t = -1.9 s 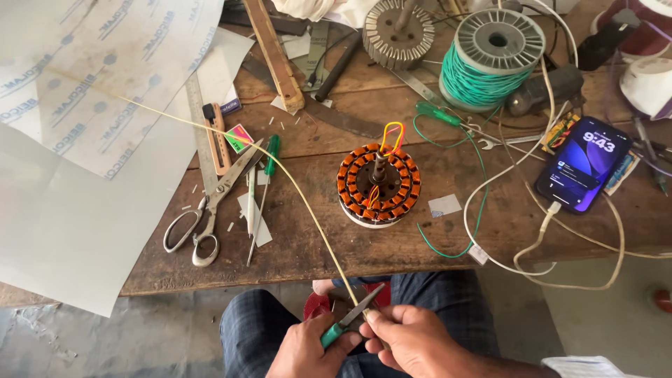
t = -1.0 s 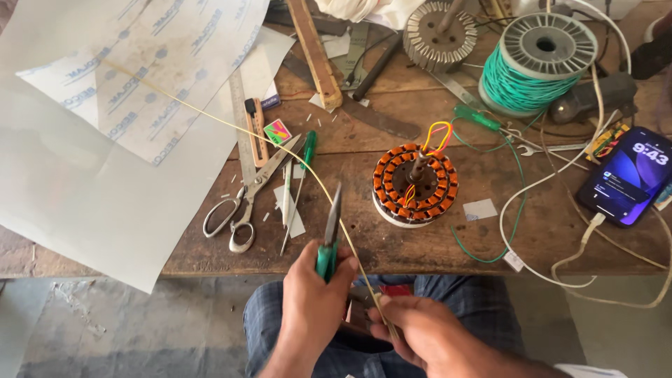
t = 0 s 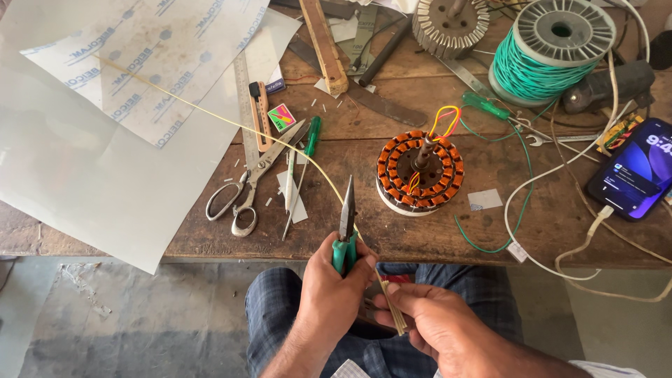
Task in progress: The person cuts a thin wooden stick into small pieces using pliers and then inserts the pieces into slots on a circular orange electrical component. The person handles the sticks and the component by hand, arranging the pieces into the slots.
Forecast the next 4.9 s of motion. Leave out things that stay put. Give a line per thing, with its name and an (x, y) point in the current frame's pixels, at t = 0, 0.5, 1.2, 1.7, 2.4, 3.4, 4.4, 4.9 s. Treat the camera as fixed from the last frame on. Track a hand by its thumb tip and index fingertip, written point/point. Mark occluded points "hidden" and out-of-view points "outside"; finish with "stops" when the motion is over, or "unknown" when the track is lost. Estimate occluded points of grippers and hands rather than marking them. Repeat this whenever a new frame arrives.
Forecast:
green-handled pliers: (344, 236) (333, 286) (361, 306) (358, 304) (327, 159) (318, 187) (304, 155) (308, 153)
long thin yellow stick: (279, 142) (278, 144) (264, 147) (263, 145) (246, 127) (233, 28) stops
bunch of short yellow stick pieces: (396, 312) (404, 300) (398, 312) (393, 306) (390, 311) hidden (324, 200) (324, 200)
left hand: (373, 258)/(363, 256) (331, 305)/(325, 282) (343, 335)/(354, 327) (368, 320)/(359, 313) (328, 181)/(310, 176) (328, 212)/(318, 205) (284, 172)/(282, 156) (314, 159)/(292, 147)
right hand: (393, 288)/(383, 296) (400, 287)/(391, 294) (394, 296)/(386, 305) (390, 293)/(381, 303) (389, 305)/(382, 309) (346, 228)/(335, 230) (370, 259)/(365, 265) (483, 199)/(472, 203)

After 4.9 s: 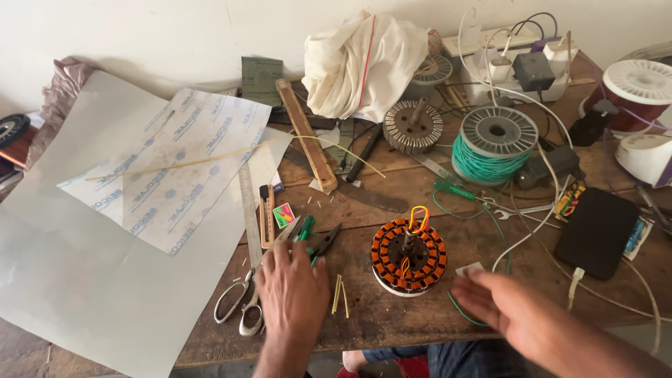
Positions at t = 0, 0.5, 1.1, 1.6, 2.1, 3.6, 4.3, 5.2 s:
round stator with orange coils: (408, 256) (414, 264) (413, 277) stops
left hand: (324, 258)/(304, 248) (375, 249)/(368, 247) (398, 325)/(395, 309) (373, 318)/(358, 308) (408, 299)/(407, 289) (397, 282)/(393, 276) (404, 312)/(424, 286) (419, 328)/(426, 301)
right hand: (477, 273)/(468, 278) (456, 254)/(448, 262) (480, 270)/(469, 277) (434, 287)/(430, 297) (416, 286)/(424, 300) (430, 294)/(436, 310) (416, 306)/(422, 325) (420, 316)/(412, 338)

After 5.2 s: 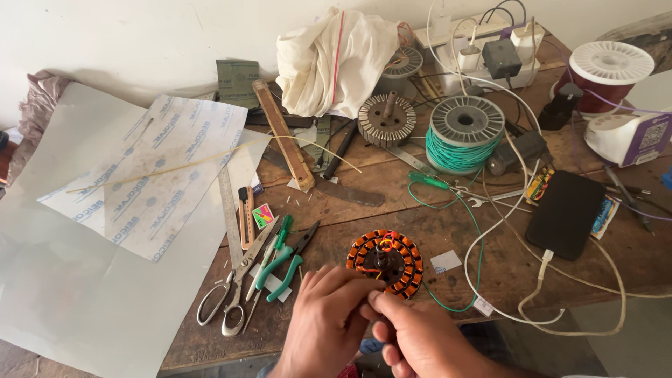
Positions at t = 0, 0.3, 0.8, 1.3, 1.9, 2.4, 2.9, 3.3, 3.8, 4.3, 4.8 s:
single short yellow stick piece: hidden (321, 284) (321, 284) (321, 284) (321, 284) (321, 284) (321, 284) (312, 290) (321, 327) (327, 330) (333, 327)
left hand: (371, 309)/(376, 282) (361, 311)/(356, 297) (352, 317)/(340, 320) (348, 326)/(354, 338) (339, 334)/(329, 322) (338, 332)/(346, 339) (315, 291)/(306, 299) (309, 307)/(298, 311) (308, 336)/(301, 325) (314, 341)/(308, 331) (320, 338)/(317, 321)
right hand: (380, 299)/(374, 321) (374, 297)/(370, 321) (355, 304)/(353, 318) (352, 307)/(362, 320) (344, 302)/(350, 320) (352, 310)/(345, 316) (349, 303)/(359, 314) (346, 291)/(355, 303) (338, 290)/(347, 301) (341, 295)/(348, 306) (347, 297)/(352, 308)

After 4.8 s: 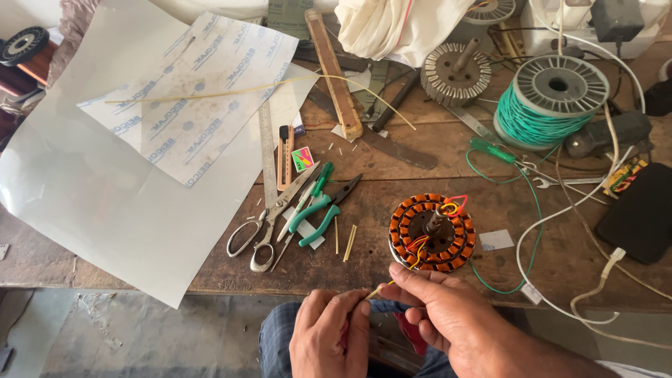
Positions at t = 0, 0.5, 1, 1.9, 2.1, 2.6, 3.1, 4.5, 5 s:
single short yellow stick piece: (371, 295) (370, 299) (378, 281) (387, 260) (377, 263) (401, 257) (389, 260) hidden hidden
left hand: (364, 306)/(362, 289) (376, 292)/(369, 291) (391, 281)/(384, 274) (393, 261)/(388, 250) (386, 261)/(377, 253) (410, 258)/(401, 257) (400, 260)/(391, 253) (415, 250)/(415, 235) (411, 223)/(409, 206)
right hand: (396, 268)/(399, 281) (399, 270)/(403, 286) (436, 271)/(430, 288) (426, 245)/(415, 258) (422, 247)/(414, 260) (420, 241)/(416, 256) (416, 243)/(413, 259) (451, 247)/(452, 251) (446, 248)/(446, 253)

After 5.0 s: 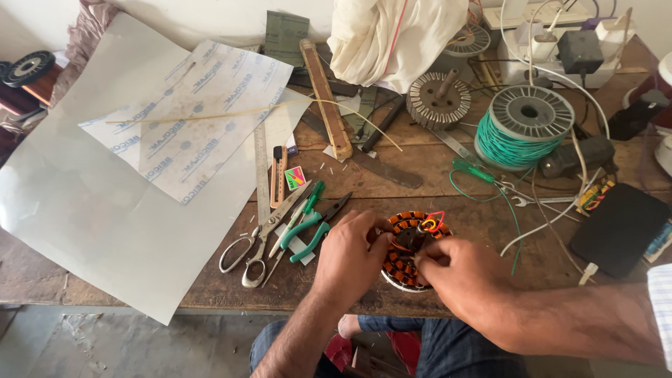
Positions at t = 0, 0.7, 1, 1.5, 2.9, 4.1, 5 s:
left hand: (386, 236)/(385, 221) (412, 278)/(409, 262) (406, 250)/(413, 236) (414, 287)/(413, 280) (421, 256)/(417, 252) (416, 270)/(412, 261) (429, 258)/(423, 254)
right hand: (419, 260)/(421, 265) (428, 261)/(428, 269) (431, 263)/(430, 271) (434, 275)/(431, 279) (423, 273)/(421, 276) (422, 270)/(418, 275) (422, 267)/(420, 272)

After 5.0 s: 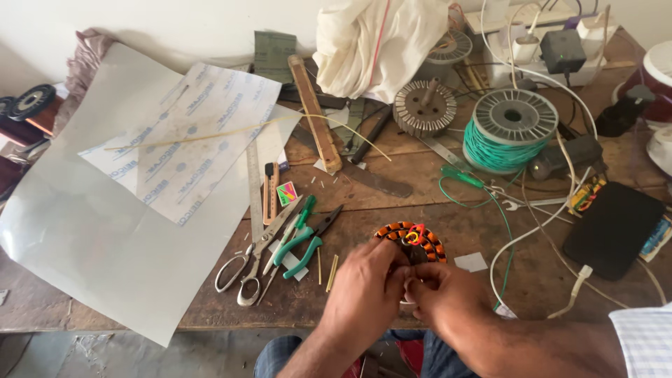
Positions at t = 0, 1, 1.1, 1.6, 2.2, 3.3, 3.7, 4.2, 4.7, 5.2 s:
left hand: (403, 274)/(397, 270) (401, 272)/(393, 268) (395, 282)/(387, 276) (399, 283)/(393, 278) (401, 278)/(394, 275) (392, 278)/(386, 273) (399, 281)/(389, 277) (403, 276)/(396, 270) (399, 274)/(390, 270) (391, 286)/(393, 271)

